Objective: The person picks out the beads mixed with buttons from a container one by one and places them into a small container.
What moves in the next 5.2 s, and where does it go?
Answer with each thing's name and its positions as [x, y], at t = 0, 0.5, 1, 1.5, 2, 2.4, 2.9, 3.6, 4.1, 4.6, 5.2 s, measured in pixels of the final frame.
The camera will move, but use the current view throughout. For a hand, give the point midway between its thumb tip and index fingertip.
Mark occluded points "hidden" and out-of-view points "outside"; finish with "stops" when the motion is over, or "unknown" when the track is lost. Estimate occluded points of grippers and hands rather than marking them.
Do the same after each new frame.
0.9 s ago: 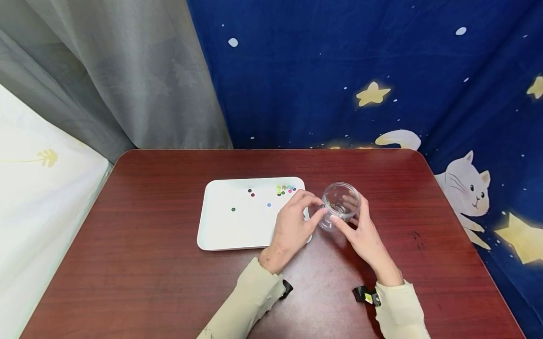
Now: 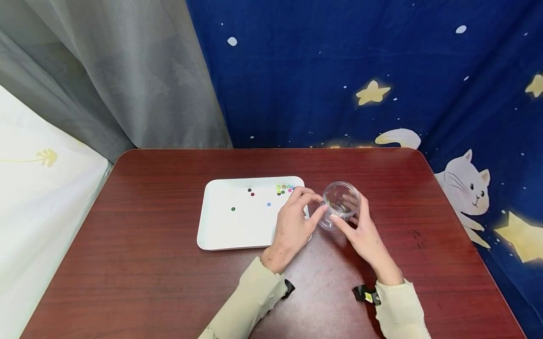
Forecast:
dark bead: [325, 202] [327, 201] [329, 200] [332, 199] [339, 208] stops
left hand: [321, 205] [322, 202] [325, 201] [328, 200] [328, 200] [323, 199] [307, 198] [289, 197] [287, 197] [284, 197] [280, 196]

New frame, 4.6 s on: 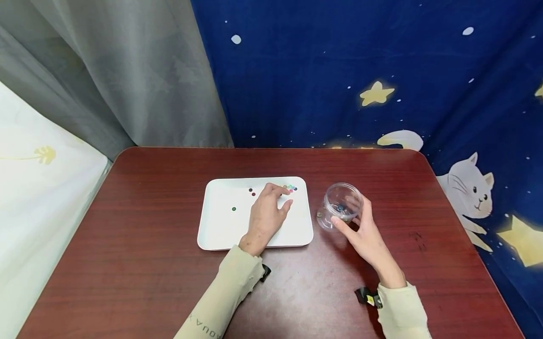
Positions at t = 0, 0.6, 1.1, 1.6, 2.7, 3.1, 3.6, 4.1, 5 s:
left hand: [286, 197] [282, 196] [280, 194] [278, 192] [280, 196] [279, 196] [277, 201] [277, 202] [278, 206]

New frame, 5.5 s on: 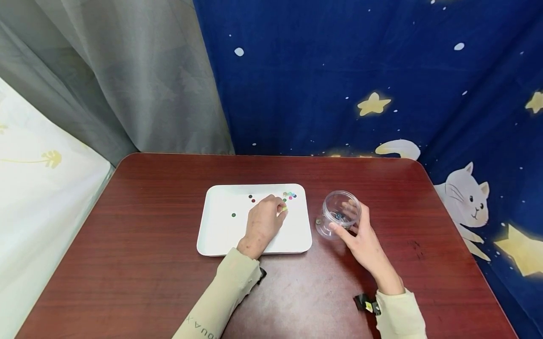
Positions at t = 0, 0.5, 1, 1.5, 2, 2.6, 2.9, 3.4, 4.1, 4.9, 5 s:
yellow-green bead: [285, 207] [289, 203] [293, 201] [296, 200] [299, 200] [304, 203] [307, 205] [312, 206] [314, 207] [319, 207] [319, 207]
left hand: [280, 210] [285, 205] [289, 203] [292, 203] [294, 202] [299, 206] [303, 207] [307, 208] [311, 210] [316, 209] [316, 209]

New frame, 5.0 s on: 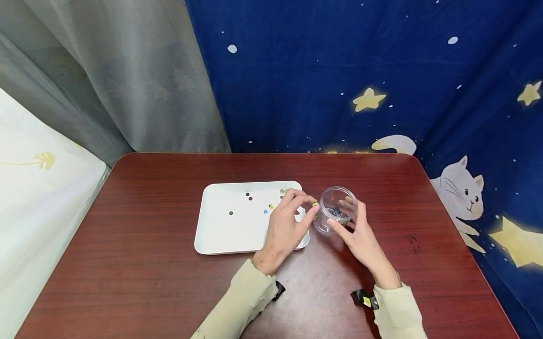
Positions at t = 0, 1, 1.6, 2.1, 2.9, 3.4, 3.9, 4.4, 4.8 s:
yellow-green bead: [316, 203] [322, 204] [324, 204] [326, 203] [338, 213] stops
left hand: [312, 205] [318, 205] [321, 205] [324, 205] [320, 204] [313, 203] [309, 204] [305, 206] [303, 207]

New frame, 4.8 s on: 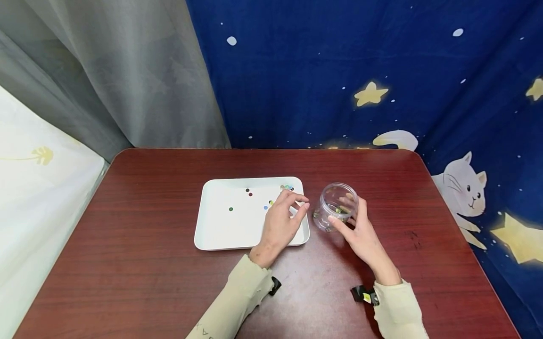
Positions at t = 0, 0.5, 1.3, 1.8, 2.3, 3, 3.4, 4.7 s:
left hand: [303, 204] [300, 203] [295, 200] [291, 199] [285, 196] stops

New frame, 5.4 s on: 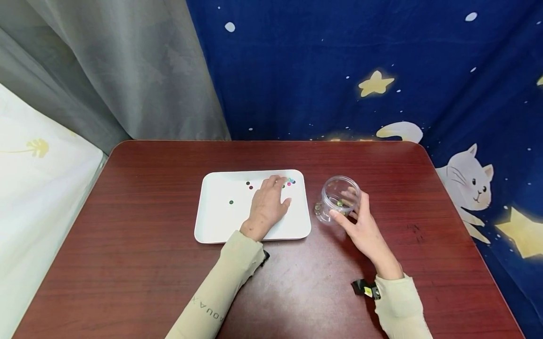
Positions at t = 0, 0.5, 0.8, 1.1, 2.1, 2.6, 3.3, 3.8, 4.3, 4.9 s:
grayish bead: hidden hidden hidden hidden [282, 191] [282, 192] [284, 193] [288, 189] [292, 186] [299, 188]
left hand: [283, 188] [281, 188] [280, 188] [280, 188] [278, 195] [278, 196] [279, 197] [283, 191] [289, 188] [295, 191]

